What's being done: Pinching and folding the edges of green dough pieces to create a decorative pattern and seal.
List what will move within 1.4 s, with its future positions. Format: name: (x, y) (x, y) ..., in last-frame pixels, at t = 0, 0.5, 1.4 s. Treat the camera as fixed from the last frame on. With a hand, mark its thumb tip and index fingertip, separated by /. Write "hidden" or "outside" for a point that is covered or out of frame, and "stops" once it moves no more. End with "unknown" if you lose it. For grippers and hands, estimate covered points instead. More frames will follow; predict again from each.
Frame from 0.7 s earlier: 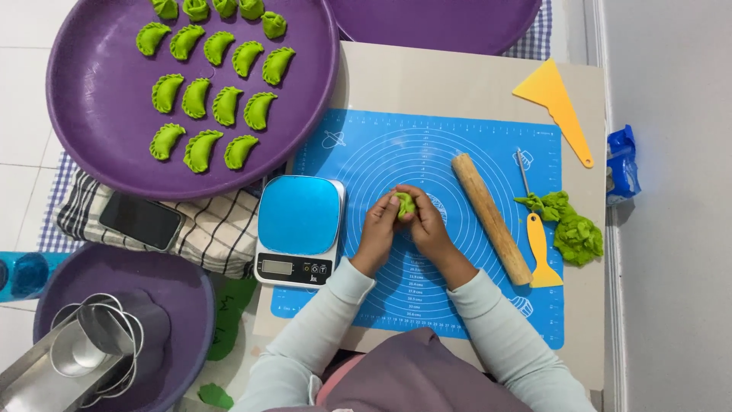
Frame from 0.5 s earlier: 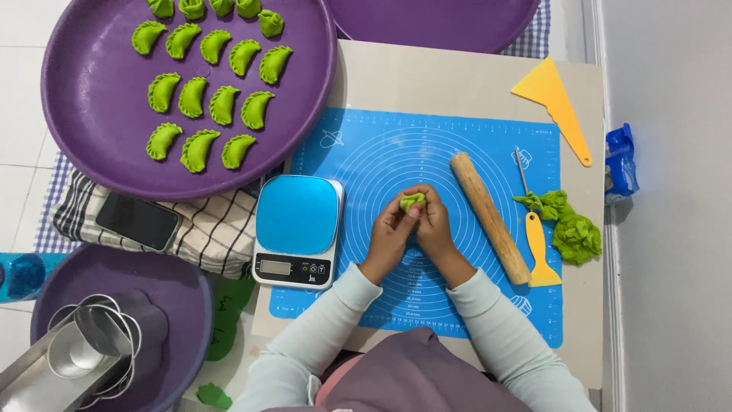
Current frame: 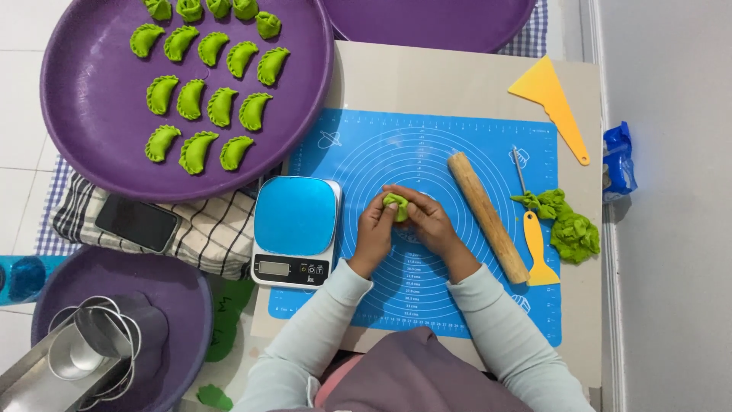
small green dough dumpling: (396, 206) (409, 205) (418, 197)
left hand: (390, 203)/(397, 191) (414, 222)/(411, 192) (424, 228)/(409, 190)
right hand: (409, 199)/(391, 181) (406, 201)/(397, 189) (427, 189)/(408, 189)

